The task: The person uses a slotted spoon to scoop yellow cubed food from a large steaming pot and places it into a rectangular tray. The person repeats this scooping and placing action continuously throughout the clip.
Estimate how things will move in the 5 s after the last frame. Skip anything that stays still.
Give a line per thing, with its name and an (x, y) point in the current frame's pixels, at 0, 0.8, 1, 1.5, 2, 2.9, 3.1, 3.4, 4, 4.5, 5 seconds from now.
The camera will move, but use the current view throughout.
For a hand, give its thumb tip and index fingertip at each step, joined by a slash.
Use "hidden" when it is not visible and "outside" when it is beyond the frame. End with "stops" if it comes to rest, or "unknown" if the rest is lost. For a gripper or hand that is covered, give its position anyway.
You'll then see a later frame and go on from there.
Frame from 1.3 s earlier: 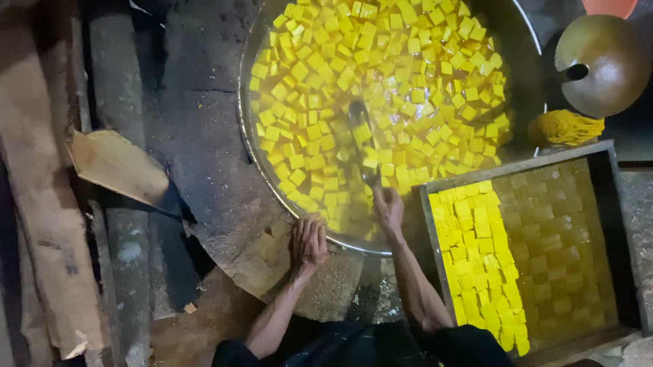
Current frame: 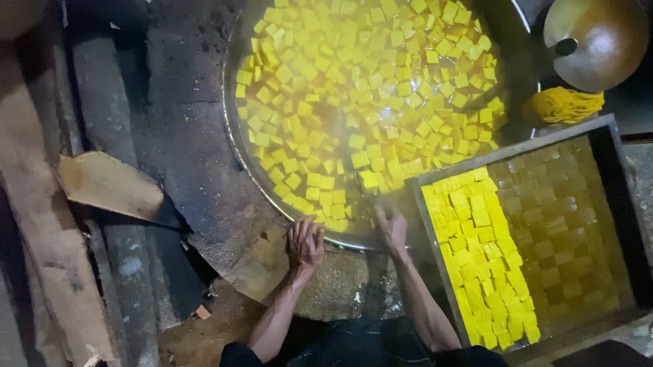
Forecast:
black slotted spoon: (358, 178) (407, 142) (483, 183) (538, 241) (550, 256) (540, 289) (535, 275) (547, 268) (534, 259) (561, 223) (363, 190)
scoopful of yellow tofu cubes: (361, 161) (412, 127) (488, 166) (536, 227) (521, 223) (509, 213) stops
left hand: (322, 230)/(319, 224) (315, 228)/(311, 221) (322, 229)/(316, 222) (405, 217)/(403, 213) (498, 204)/(504, 192) (494, 192)/(513, 182) (494, 191)/(501, 181) (424, 204)/(418, 198) (340, 236)/(335, 232) (324, 234)/(320, 220) (344, 230)/(329, 214)
right hand: (377, 208)/(381, 209) (415, 190)/(413, 190) (494, 237)/(490, 236) (546, 287)/(552, 284) (545, 301)/(557, 302) (533, 337)/(542, 343) (532, 324)/(542, 327) (539, 317)/(553, 320) (529, 303)/(540, 310) (535, 279)/(540, 279) (380, 220)/(386, 224)

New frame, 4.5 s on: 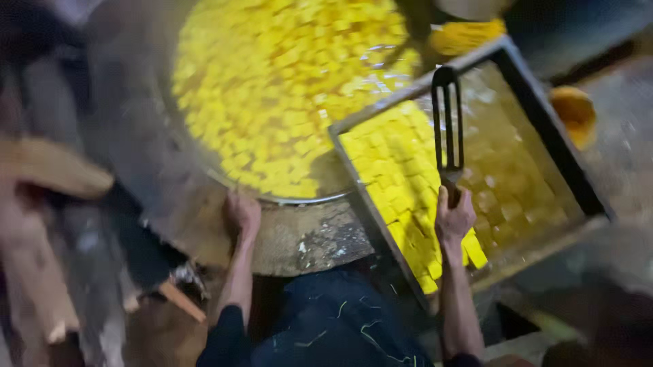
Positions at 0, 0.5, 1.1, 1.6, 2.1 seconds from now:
black slotted spoon: (448, 127) (285, 153) (267, 100) (277, 115) (260, 112)
scoopful of yellow tofu cubes: hidden hidden hidden (268, 96) (251, 97)
left hand: (247, 196)/(239, 183) (264, 188)/(251, 178) (254, 184)/(245, 176) stops
right hand: (439, 188)/(448, 189) (304, 176)/(315, 180) (276, 119)/(288, 121) (293, 149)/(299, 149) (279, 137)/(285, 138)

